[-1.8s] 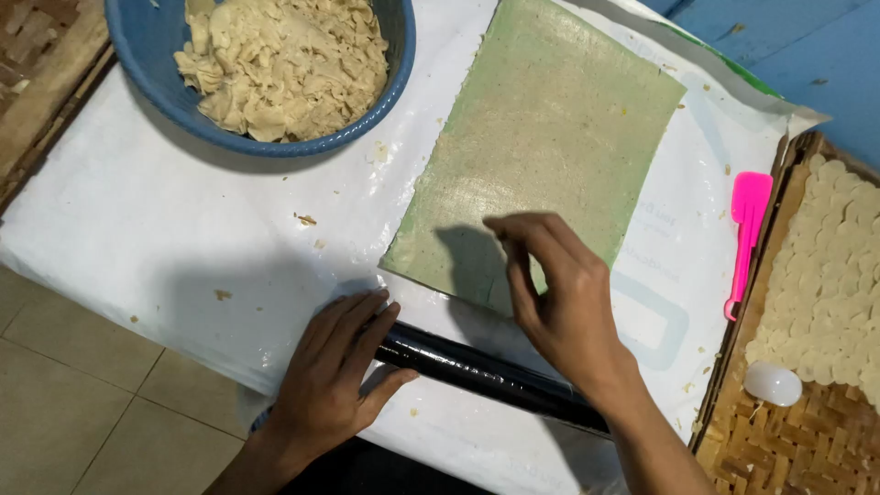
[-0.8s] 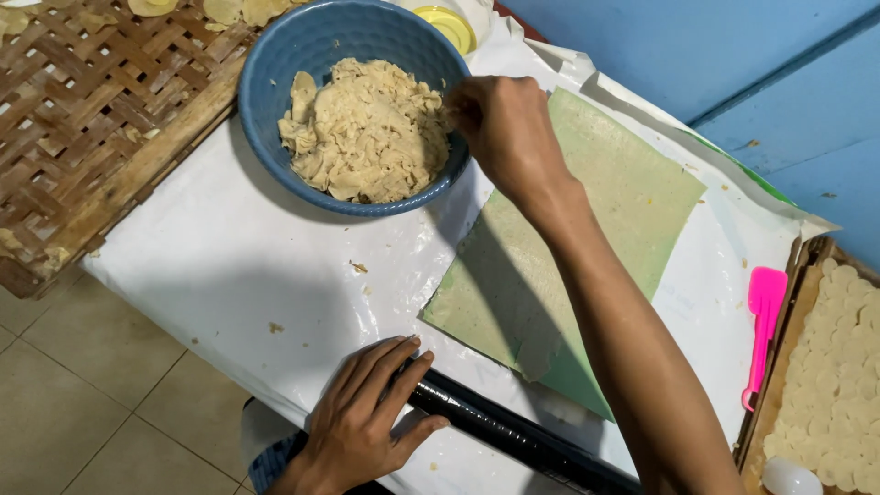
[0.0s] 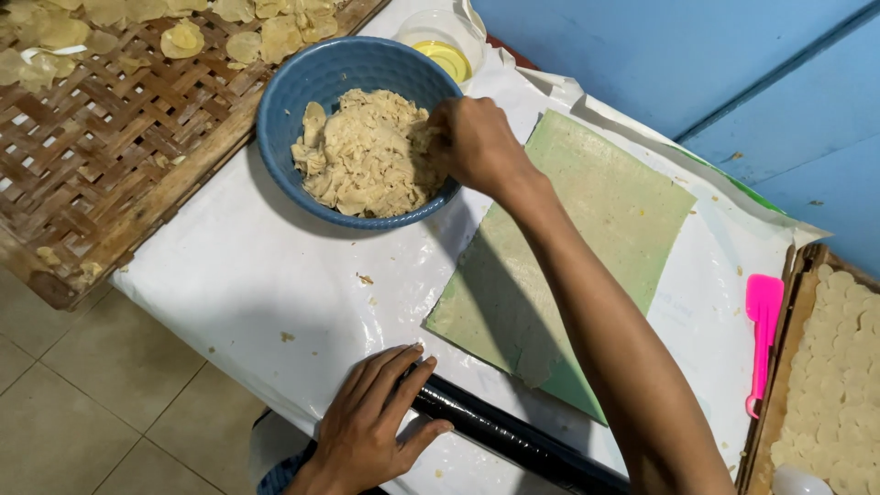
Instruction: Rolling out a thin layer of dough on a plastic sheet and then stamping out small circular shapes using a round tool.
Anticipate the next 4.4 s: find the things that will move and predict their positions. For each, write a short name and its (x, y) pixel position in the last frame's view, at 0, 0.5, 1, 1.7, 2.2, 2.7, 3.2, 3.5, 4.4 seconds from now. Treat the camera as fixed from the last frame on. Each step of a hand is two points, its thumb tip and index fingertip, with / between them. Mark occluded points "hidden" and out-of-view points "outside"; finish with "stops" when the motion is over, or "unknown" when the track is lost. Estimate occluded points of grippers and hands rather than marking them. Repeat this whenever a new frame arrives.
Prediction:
black rolling pin: (509, 437) (523, 440) (525, 443) (533, 440) (530, 434) (529, 439) (540, 359) (549, 331) (532, 384)
small pinch of dough: (432, 140) (468, 147) (507, 214) (572, 324) (552, 340) (567, 337) stops
left hand: (447, 420)/(432, 362) (449, 423)/(432, 363) (447, 425)/(431, 363) (453, 414)/(438, 360) (462, 426)/(457, 374) (494, 450)/(516, 402) (506, 353)/(530, 323) (536, 337)/(542, 295) (495, 464)/(499, 376)
right hand: (439, 145)/(436, 131) (484, 159)/(478, 146) (495, 206)/(489, 130) (542, 340)/(535, 328) (540, 376)/(523, 338) (555, 407)/(564, 359) (602, 373)/(617, 341) (600, 322)/(604, 307) (565, 432)/(593, 383)

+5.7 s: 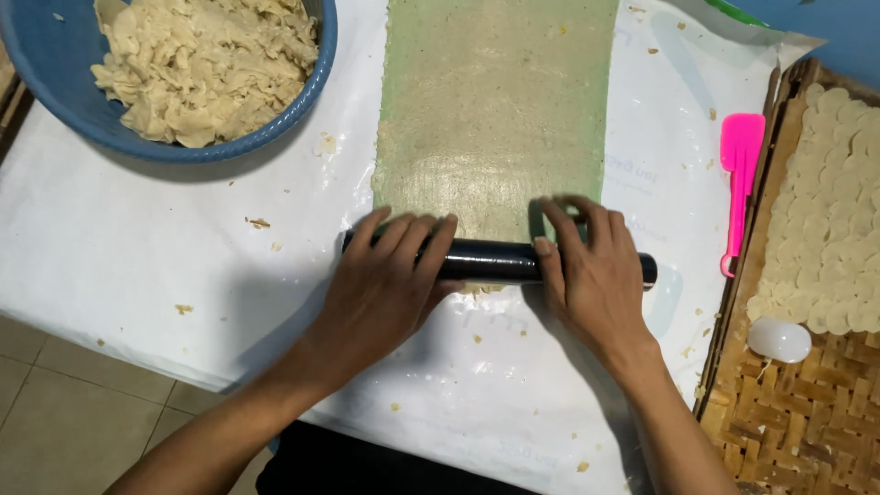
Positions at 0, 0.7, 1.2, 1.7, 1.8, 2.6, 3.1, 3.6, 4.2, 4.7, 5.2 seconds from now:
black rolling pin: (498, 261) (495, 308) (480, 365) (478, 378) (476, 376) (472, 377) (474, 360) (487, 365) (482, 378) stops
dough scrap: hidden hidden (492, 296) (487, 298) (486, 301) (473, 329) (444, 341) (440, 341) (558, 284) (554, 249) (523, 253)
left hand: (462, 283)/(448, 218) (471, 393)/(436, 298) (435, 381)/(421, 342) (430, 385)/(412, 343) (430, 386)/(412, 343) (434, 394)/(414, 347) (436, 344)/(431, 327) (437, 341)/(427, 338) (269, 258)/(234, 210) (459, 391)/(456, 354) (460, 382)/(458, 344)
right hand: (540, 236)/(546, 198) (542, 335)/(563, 277) (558, 327)/(533, 307) (511, 305)/(488, 299) (512, 307)/(491, 302) (486, 325)/(469, 323) (448, 352)/(447, 341) (453, 352)/(451, 336) (560, 282)/(558, 293) (549, 251)/(567, 232) (535, 274)/(527, 247)

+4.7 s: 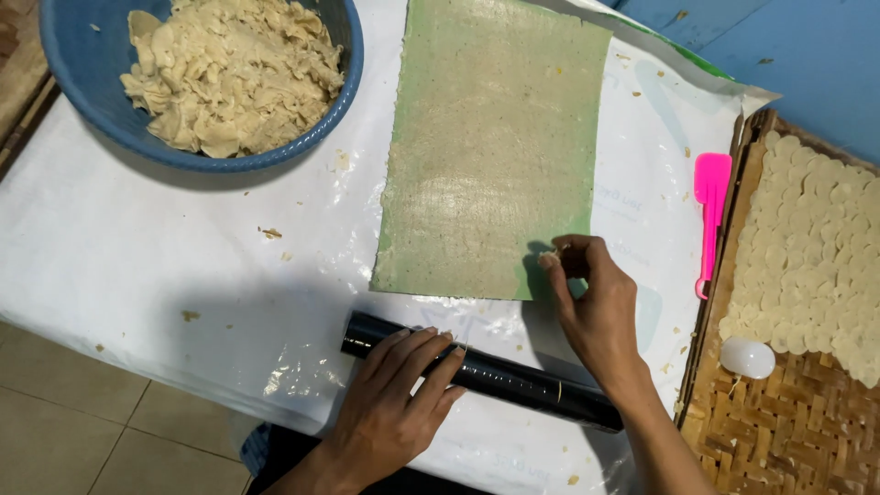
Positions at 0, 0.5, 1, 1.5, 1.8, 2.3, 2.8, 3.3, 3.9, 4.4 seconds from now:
black rolling pin: (484, 374) (481, 373) (478, 381) (473, 383) (470, 382) (471, 390) (478, 394) (483, 388) (493, 389) (490, 389)
dough scrap: (549, 257) (520, 261) (515, 266) (510, 270) (507, 273) hidden hidden hidden hidden hidden
small pinch of dough: hidden hidden hidden hidden (313, 72) (326, 87) (443, 189) (540, 274) (541, 278) (531, 277)
left hand: (459, 391)/(459, 352) (461, 381)/(460, 344) (461, 390)/(459, 351) (457, 394)/(457, 354) (459, 394)/(459, 352) (458, 398)/(457, 359) (459, 401)/(456, 358) (460, 393)/(459, 347) (468, 392)/(463, 347) (460, 400)/(483, 357)
right hand: (544, 260)/(559, 243) (529, 282)/(522, 257) (360, 131)/(368, 97) (332, 52)/(336, 35) (333, 34)/(331, 51) (354, 93)/(359, 77) (407, 107)/(332, 20) (526, 278)/(536, 253) (529, 291)/(524, 272) (540, 338)/(542, 297)

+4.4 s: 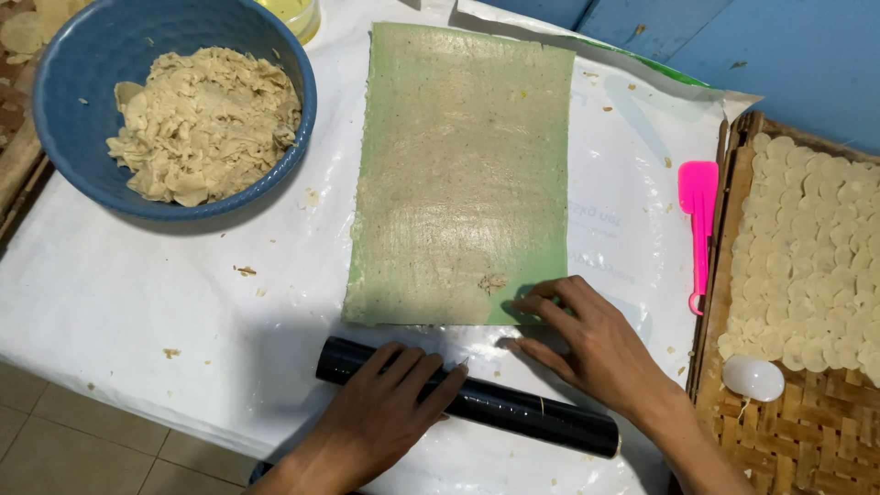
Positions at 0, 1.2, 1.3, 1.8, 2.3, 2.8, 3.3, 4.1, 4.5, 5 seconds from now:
black rolling pin: (467, 397) (464, 261) (463, 261) (463, 253) (462, 260) (465, 309) (460, 369) (453, 388) (456, 388) (457, 398)
thin dough scrap: hidden hidden hidden hidden hidden hidden (484, 354) (491, 349) (476, 299) (518, 271)
left hand: (439, 409)/(458, 366) (484, 275)/(456, 205) (484, 282)/(456, 207) (496, 272)/(451, 191) (461, 208)/(424, 147) (457, 330)/(424, 260) (431, 369)/(427, 354) (427, 356)/(420, 351) (405, 342)/(402, 339) (401, 343)/(400, 334)
right hand: (515, 344)/(515, 302) (523, 236)/(534, 188) (524, 240)/(537, 191) (530, 226)/(540, 177) (519, 221)/(553, 169) (526, 327)/(544, 276) (518, 406)/(529, 371) (501, 359)/(493, 339) (494, 332)/(476, 293) (528, 295)/(520, 270)

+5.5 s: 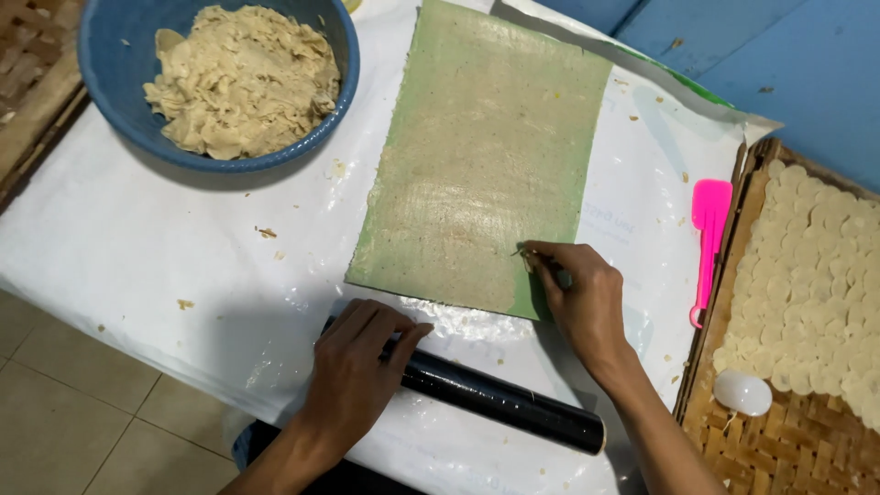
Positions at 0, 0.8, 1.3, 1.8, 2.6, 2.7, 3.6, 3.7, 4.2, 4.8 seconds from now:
black rolling pin: (463, 388) (433, 412) (439, 403) (438, 396) (449, 400) (449, 401) (496, 259) (496, 257) (504, 235) (511, 202)
thin dough scrap: (523, 250) (509, 261) (499, 269) hidden hidden hidden hidden hidden hidden hidden
larger lump of dough: hidden (258, 124) (302, 90) (539, 252) (531, 266) stops
left hand: (420, 330)/(412, 333) (404, 334)/(389, 329) (410, 350)/(401, 338) (423, 368)/(416, 353) (425, 409)/(443, 363) (423, 405)/(442, 366) (482, 271)/(509, 225) (489, 275)/(511, 219) (523, 234)/(514, 161) (539, 135)/(519, 81)
right hand: (534, 264)/(531, 244) (279, 127)/(297, 101) (332, 58)/(354, 115) (557, 251)/(551, 238) (559, 288)/(561, 253) (577, 301)/(587, 285) (567, 269)/(586, 221) (569, 266)/(586, 222) (590, 219)/(620, 176) (638, 135)/(660, 108)

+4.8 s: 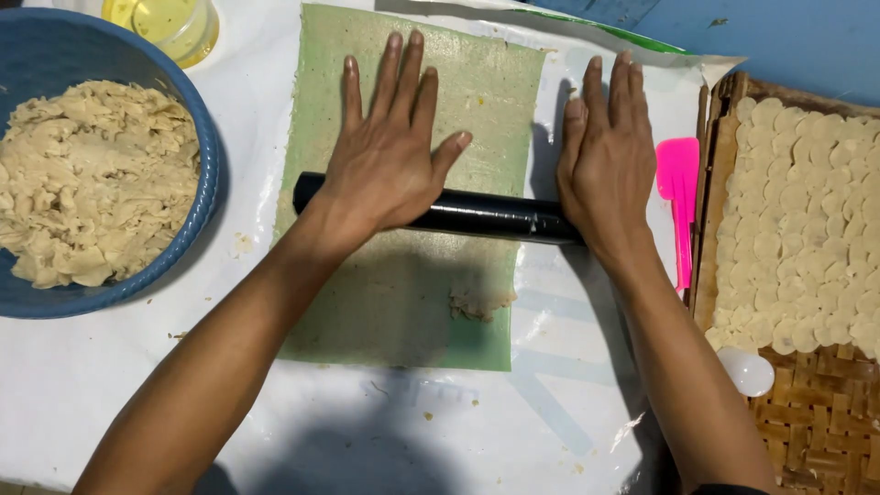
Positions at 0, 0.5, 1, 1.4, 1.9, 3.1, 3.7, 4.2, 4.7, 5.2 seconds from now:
black rolling pin: (454, 212) (452, 263) (453, 211) (453, 284) (430, 273) (445, 241) (434, 306) (374, 280) (418, 291) (450, 269)
left hand: (462, 132)/(427, 70) (463, 256)/(422, 178) (458, 138)/(412, 79) (443, 313)/(433, 249) (415, 292)/(416, 244) (445, 223)/(414, 156) (414, 312)/(413, 279) (359, 314)/(328, 272) (397, 314)/(388, 268) (448, 235)/(416, 169)
right hand: (576, 105)/(595, 65) (547, 212)/(557, 164) (550, 111)/(563, 79) (531, 293)/(562, 225) (566, 269)/(572, 215) (555, 175)/(563, 135) (571, 305)/(559, 279) (486, 307)/(488, 293) (524, 332)/(510, 293) (527, 213)/(553, 159)

